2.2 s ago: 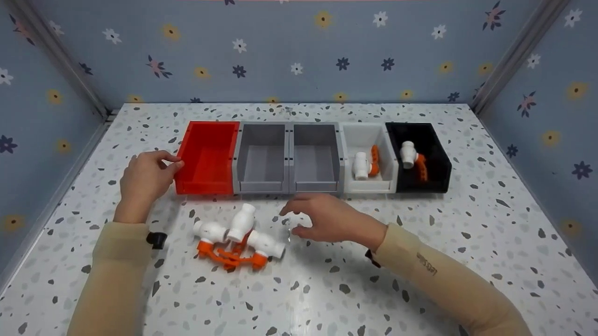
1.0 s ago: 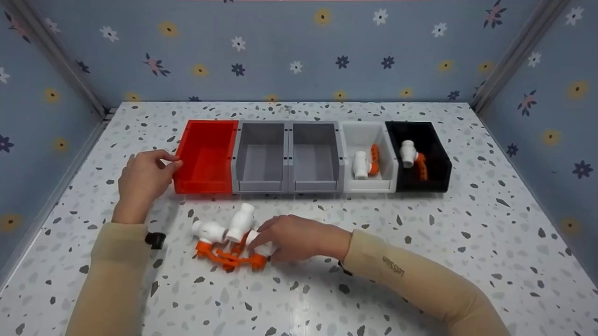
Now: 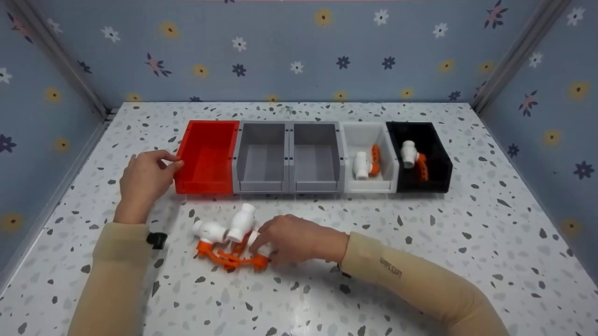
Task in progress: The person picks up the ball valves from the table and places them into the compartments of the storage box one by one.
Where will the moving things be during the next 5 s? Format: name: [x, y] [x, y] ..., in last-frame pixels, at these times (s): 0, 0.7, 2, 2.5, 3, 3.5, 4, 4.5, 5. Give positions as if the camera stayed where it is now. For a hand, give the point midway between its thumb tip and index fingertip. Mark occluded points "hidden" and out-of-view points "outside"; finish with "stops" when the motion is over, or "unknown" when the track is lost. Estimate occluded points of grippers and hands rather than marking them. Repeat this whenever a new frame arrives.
white ball valve with orange handle: [263, 249] [266, 252] [272, 238] [275, 216] [279, 194] [284, 181] [293, 165] [302, 157] [307, 149]
right hand: [257, 249] [262, 254] [266, 237] [268, 218] [272, 197] [275, 183] [284, 167] [291, 155] [295, 146]

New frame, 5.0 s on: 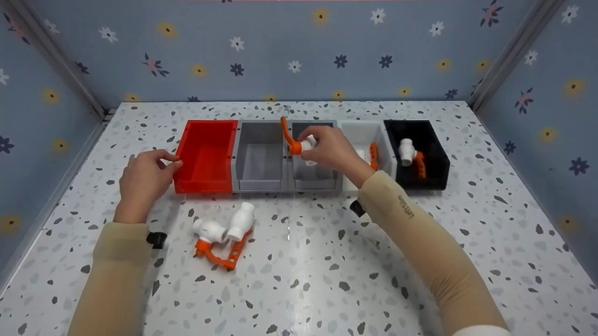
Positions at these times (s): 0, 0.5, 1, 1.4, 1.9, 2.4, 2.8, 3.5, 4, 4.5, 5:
white ball valve with orange handle: [306, 147] [310, 145] [310, 146] [311, 155] [311, 164] stops
right hand: [293, 145] [297, 142] [298, 143] [298, 151] [300, 159] [305, 160] [303, 164] [305, 157] [298, 150] [306, 153] [328, 161]

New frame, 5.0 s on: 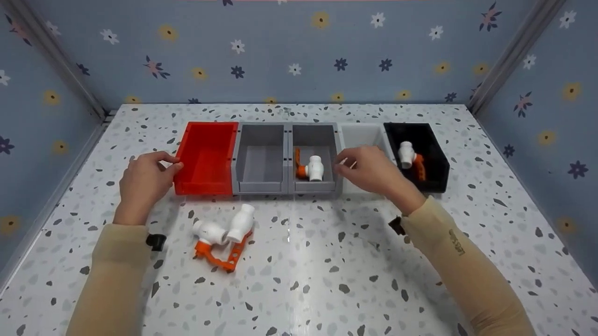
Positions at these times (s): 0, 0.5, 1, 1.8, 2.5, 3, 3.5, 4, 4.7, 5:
left hand: [173, 161] [173, 160] [173, 161] [172, 160] [171, 161] [176, 165] [217, 184] [234, 209] [242, 223] [242, 225]
right hand: [328, 163] [358, 167] [411, 155] [438, 160] stops

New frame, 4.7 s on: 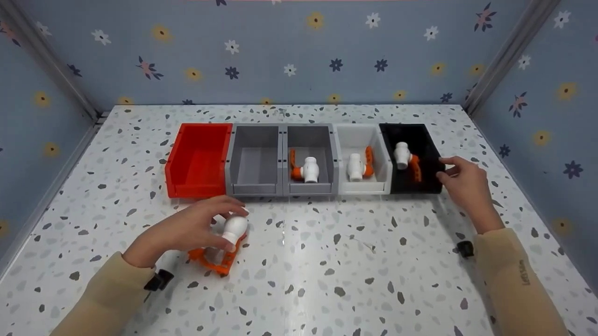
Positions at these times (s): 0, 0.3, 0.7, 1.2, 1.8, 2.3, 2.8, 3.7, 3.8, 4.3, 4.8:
white ball valve with orange handle: [235, 231] [235, 232] [237, 231] [240, 225] [244, 216] [248, 203] [250, 184] [251, 158] [252, 157] [253, 148] [259, 148]
left hand: [236, 226] [236, 228] [236, 228] [240, 222] [242, 213] [243, 199] [245, 180] [246, 154] [247, 152] [248, 141] [257, 141]

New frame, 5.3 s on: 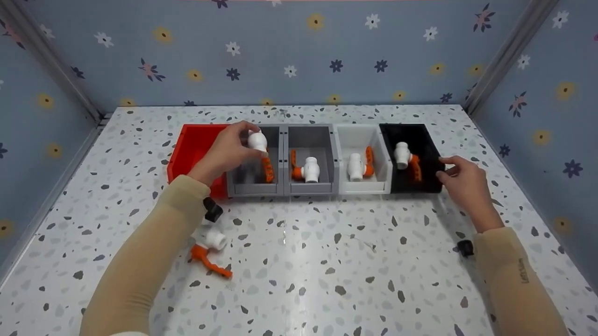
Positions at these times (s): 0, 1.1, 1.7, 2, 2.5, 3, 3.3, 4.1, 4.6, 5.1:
white ball valve with orange handle: [259, 146] [266, 153] [264, 158] stops
left hand: [256, 138] [265, 148] [260, 150] [260, 149] [259, 150] [251, 158] [244, 168] [218, 205] [217, 231] [213, 235]

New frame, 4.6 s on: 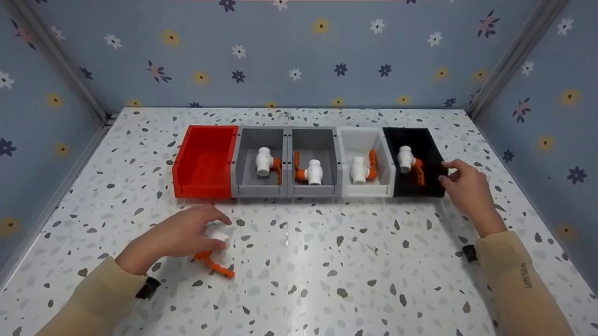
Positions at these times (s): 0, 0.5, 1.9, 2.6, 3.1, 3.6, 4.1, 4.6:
white ball valve with orange handle: [211, 242] [213, 242] [209, 231] [203, 209] [194, 189] [193, 170] [199, 165] [204, 165]
left hand: [220, 231] [216, 236] [214, 228] [207, 205] [198, 182] [190, 159] [196, 152] [203, 149]

